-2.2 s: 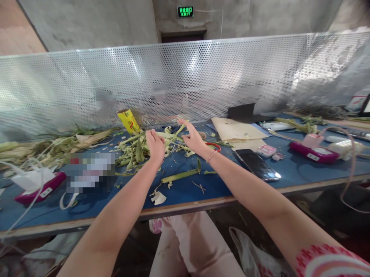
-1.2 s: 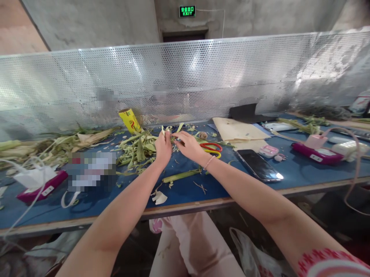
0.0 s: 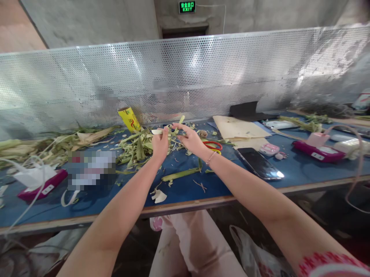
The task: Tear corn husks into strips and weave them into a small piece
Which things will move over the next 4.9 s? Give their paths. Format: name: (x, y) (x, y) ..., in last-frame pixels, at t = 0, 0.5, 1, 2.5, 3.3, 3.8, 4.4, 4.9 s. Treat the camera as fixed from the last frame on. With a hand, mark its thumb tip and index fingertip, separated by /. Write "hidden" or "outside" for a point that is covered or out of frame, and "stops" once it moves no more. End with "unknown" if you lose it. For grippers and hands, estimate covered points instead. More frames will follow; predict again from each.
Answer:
right hand: (178, 137)/(171, 125) (176, 138)/(169, 126) (181, 135)/(175, 128) (181, 136)/(180, 135) (179, 135)/(178, 138) (180, 134)/(178, 134) (179, 137)/(177, 139) (181, 137)/(178, 138)

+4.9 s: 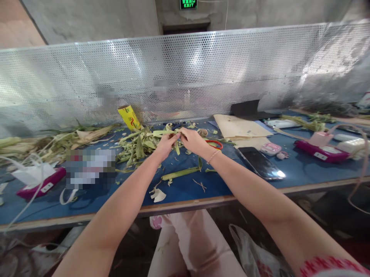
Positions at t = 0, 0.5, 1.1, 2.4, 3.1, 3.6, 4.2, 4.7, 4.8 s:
left hand: (180, 134)/(177, 137) (179, 138)/(177, 140) (179, 134)/(178, 137) (177, 136)/(177, 137) (177, 137)/(178, 138) (174, 134)/(174, 134) (173, 130)/(172, 136) (170, 128)/(171, 133) (169, 128)/(169, 133)

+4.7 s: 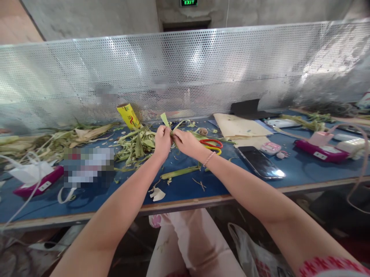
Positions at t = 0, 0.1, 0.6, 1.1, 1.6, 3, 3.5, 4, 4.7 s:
left hand: (169, 127)/(170, 132) (169, 126)/(168, 132) (168, 125)/(166, 132) (170, 135)/(174, 132) (174, 135)/(175, 134) (165, 129)/(162, 124) (177, 136)/(178, 137) (166, 125)/(170, 130) (167, 127)/(165, 129)
right hand: (175, 137)/(173, 140) (175, 137)/(172, 140) (173, 136)/(173, 140) (184, 128)/(182, 123) (183, 134)/(181, 135) (182, 132)/(182, 135) (179, 132)/(180, 135) (179, 131)/(177, 137) (181, 131)/(175, 130)

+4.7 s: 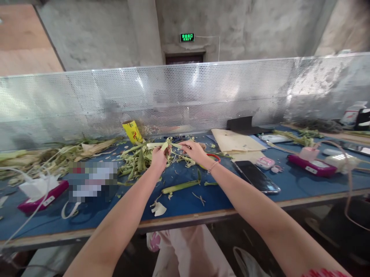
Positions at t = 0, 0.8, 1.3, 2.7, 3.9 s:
pale green corn husk strip: (170, 145) (179, 151) (180, 147) (179, 145) (180, 144)
left hand: (169, 143)/(168, 145) (180, 156)/(182, 150) (181, 149)/(178, 151) (180, 147)/(176, 149) (180, 150)/(180, 147)
right hand: (182, 147)/(177, 146) (182, 141)/(179, 145) (183, 142)/(182, 142) (181, 146)/(183, 147) (180, 146)/(185, 143)

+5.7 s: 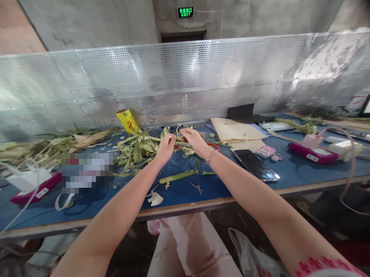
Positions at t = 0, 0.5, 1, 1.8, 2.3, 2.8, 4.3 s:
pale green corn husk strip: (177, 135) (175, 133) (175, 139) (175, 136) (173, 135) (174, 133) (184, 138)
left hand: (177, 135)/(176, 139) (180, 137)/(179, 140) (173, 139)/(174, 138) (176, 136)/(171, 136) (176, 136)/(170, 137) (175, 134)/(174, 135) (183, 145)/(181, 147)
right hand: (181, 130)/(180, 133) (177, 130)/(175, 134) (175, 137)/(177, 138) (178, 135)/(180, 136) (178, 135)/(176, 137) (178, 135)/(174, 137) (192, 131)/(187, 123)

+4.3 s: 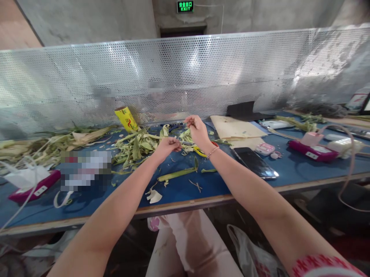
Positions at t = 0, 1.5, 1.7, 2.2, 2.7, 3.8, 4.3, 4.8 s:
pale green corn husk strip: (183, 136) (173, 135) (173, 134) (175, 131) (172, 130) (174, 134) (173, 131) (170, 132)
left hand: (182, 143)/(180, 144) (168, 130)/(167, 134) (169, 130)/(167, 135) (164, 127)/(163, 133) (159, 124)/(159, 130) (172, 133)/(171, 139) (169, 130)/(169, 138) (165, 127)/(165, 134)
right hand: (192, 128)/(186, 121) (177, 128)/(180, 137) (179, 127)/(182, 135) (182, 123)/(181, 128) (183, 122)/(181, 126) (177, 133)/(180, 135) (176, 129)/(178, 133) (172, 128)/(174, 132)

